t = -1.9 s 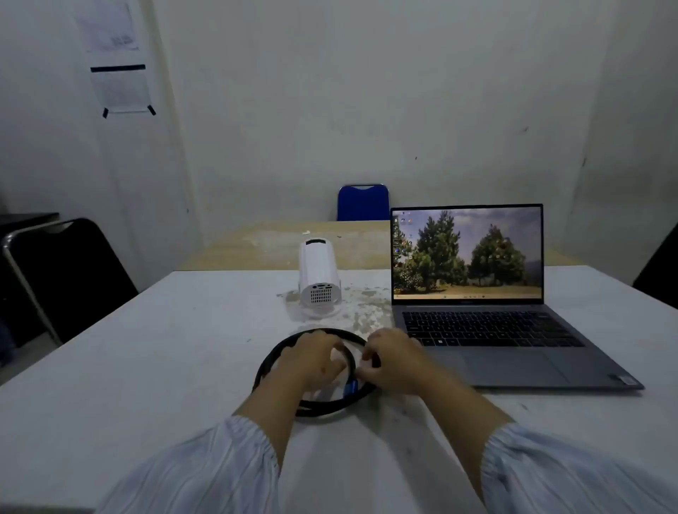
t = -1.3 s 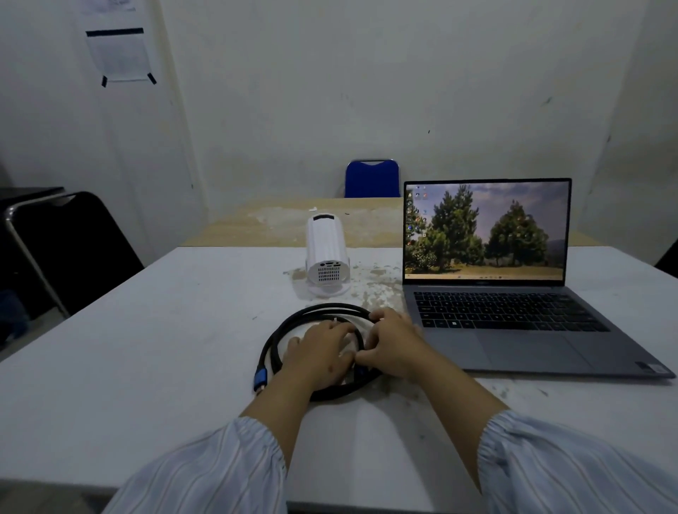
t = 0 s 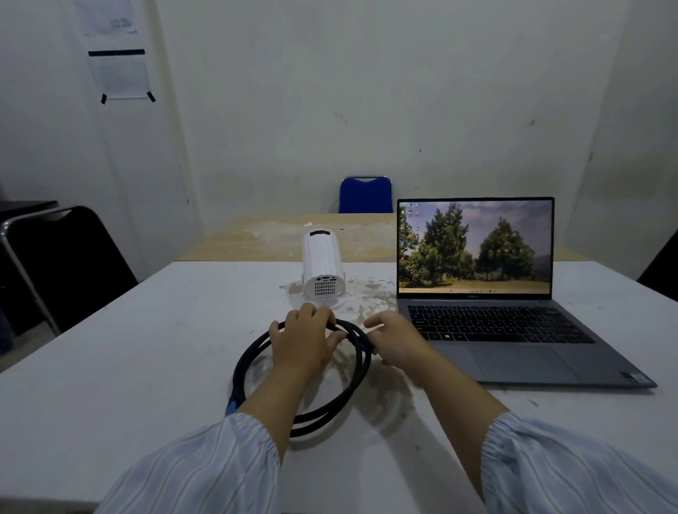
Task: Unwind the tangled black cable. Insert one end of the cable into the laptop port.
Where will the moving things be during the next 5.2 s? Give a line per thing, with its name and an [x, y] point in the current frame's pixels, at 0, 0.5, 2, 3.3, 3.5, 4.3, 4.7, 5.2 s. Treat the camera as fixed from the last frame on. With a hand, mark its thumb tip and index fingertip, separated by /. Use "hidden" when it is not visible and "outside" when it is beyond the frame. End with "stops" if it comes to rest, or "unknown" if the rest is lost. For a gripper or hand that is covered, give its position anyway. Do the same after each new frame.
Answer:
black cable with blue plugs: [303, 378] [304, 382] [308, 371] [329, 373] [331, 374] [315, 350] [304, 359] [293, 357]
left hand: [342, 328]/[331, 322] [338, 330]/[328, 323] [269, 325]/[276, 335] [353, 332]/[351, 336] [364, 324]/[357, 334] [410, 288]/[408, 297] [407, 319]/[391, 308] [390, 318]/[385, 313]
right hand: [368, 333]/[362, 324] [355, 346]/[354, 328] [359, 301]/[350, 299] [394, 264]/[399, 253] [399, 265]/[406, 255] [406, 312]/[403, 299] [423, 332]/[422, 313] [413, 334]/[414, 311]

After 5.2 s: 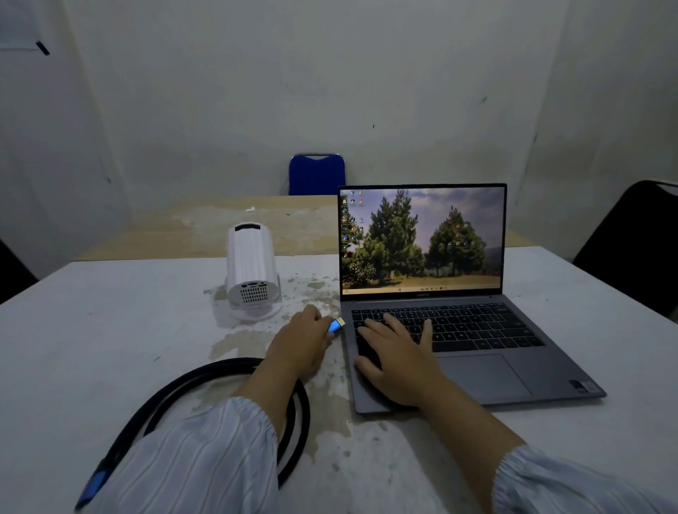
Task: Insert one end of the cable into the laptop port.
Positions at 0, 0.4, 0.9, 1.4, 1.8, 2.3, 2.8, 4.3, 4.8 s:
black cable with blue plugs: [212, 387] [214, 388] [215, 378] [217, 376] [220, 370] [224, 366] [224, 365] [276, 379] [279, 376]

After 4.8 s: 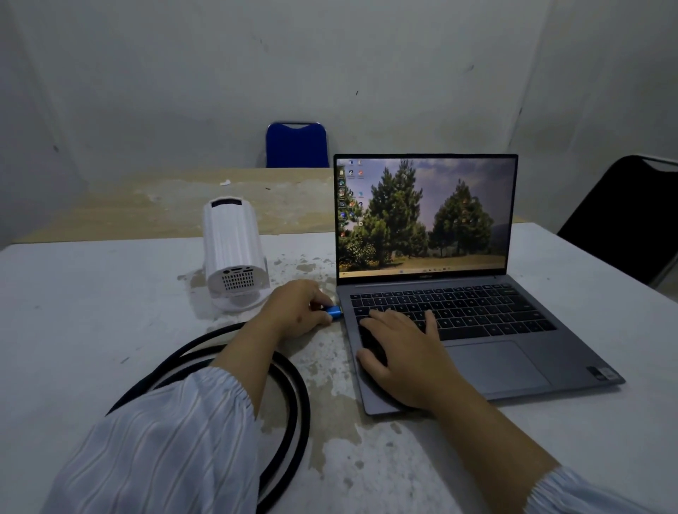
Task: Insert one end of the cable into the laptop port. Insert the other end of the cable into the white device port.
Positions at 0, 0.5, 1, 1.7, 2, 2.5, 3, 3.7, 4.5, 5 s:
black cable with blue plugs: [270, 371] [280, 367] [281, 368] [281, 363] [282, 363] [225, 354] [233, 404] [225, 418] [214, 406] [239, 414]
left hand: [331, 312]/[333, 299] [339, 310]/[341, 298] [338, 309]/[340, 299] [338, 306]/[343, 297] [341, 305]/[343, 296] [336, 310]/[336, 294] [213, 343]/[217, 320] [74, 441]/[73, 463] [52, 389]/[79, 369] [180, 351]/[144, 373]
right hand: [358, 343]/[358, 313] [361, 340]/[363, 310] [353, 313]/[366, 283] [349, 314]/[364, 281] [350, 314]/[364, 280] [352, 311]/[366, 278] [219, 371]/[223, 338] [133, 435]/[110, 395] [186, 345]/[204, 327] [234, 315]/[237, 325]

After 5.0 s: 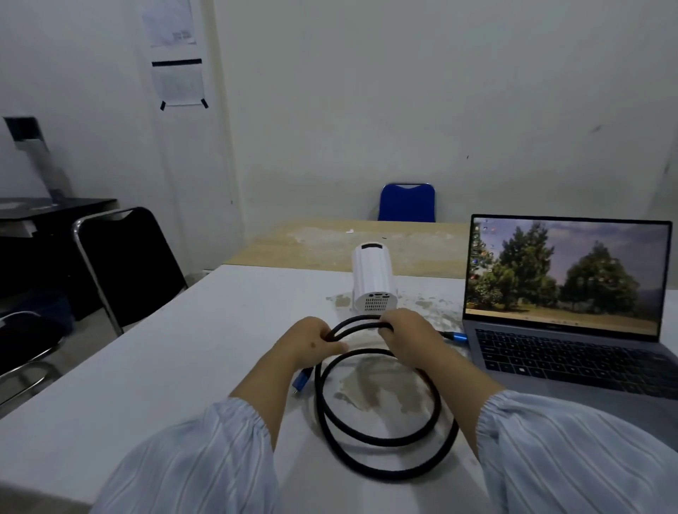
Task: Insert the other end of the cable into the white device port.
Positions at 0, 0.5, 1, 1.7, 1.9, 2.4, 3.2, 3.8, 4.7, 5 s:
black cable with blue plugs: [381, 397] [396, 384] [415, 400] [408, 384] [413, 383] [408, 372] [391, 346] stops
left hand: [346, 342]/[325, 351] [358, 302]/[352, 328] [377, 299]/[383, 299] [368, 271]/[380, 269] [389, 279]/[397, 283] [402, 296]/[406, 307] [379, 279]/[387, 261] [379, 270]/[385, 264] stops
right hand: [381, 325]/[381, 333] [417, 293]/[415, 305] [415, 330]/[410, 333] [398, 316]/[395, 337] [397, 299]/[388, 298] [389, 281]/[380, 291] [387, 311]/[380, 316] [389, 305]/[381, 315] [380, 296]/[381, 303] [380, 291]/[381, 298]

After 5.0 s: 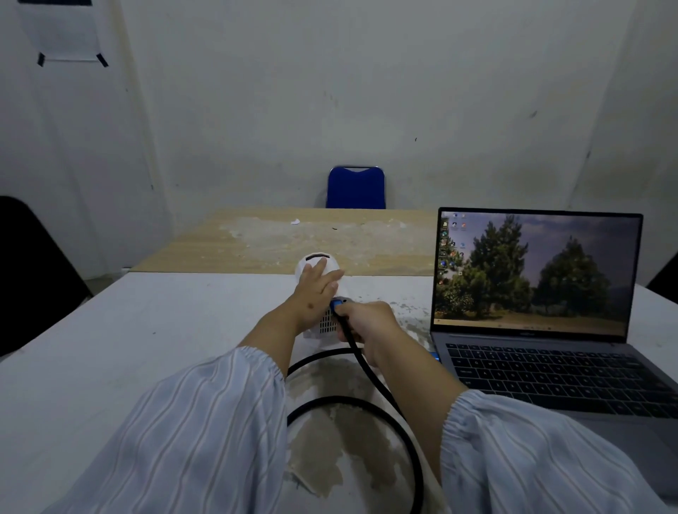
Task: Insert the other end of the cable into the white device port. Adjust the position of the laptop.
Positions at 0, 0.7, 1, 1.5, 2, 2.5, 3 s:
white cylindrical projector: [322, 294] [324, 286] [327, 282] [331, 279] [331, 280] stops
left hand: [332, 281]/[341, 269] [333, 281]/[299, 263] [335, 288]/[306, 261] [332, 292]/[310, 258] [331, 297]/[310, 261] [401, 306]/[387, 273] [487, 375]/[450, 348]
right hand: [334, 308]/[336, 315] [341, 285]/[351, 279] [339, 294]/[347, 279] [336, 299]/[349, 278] [337, 302]/[351, 276] [405, 311]/[416, 279] [579, 368]/[590, 345]

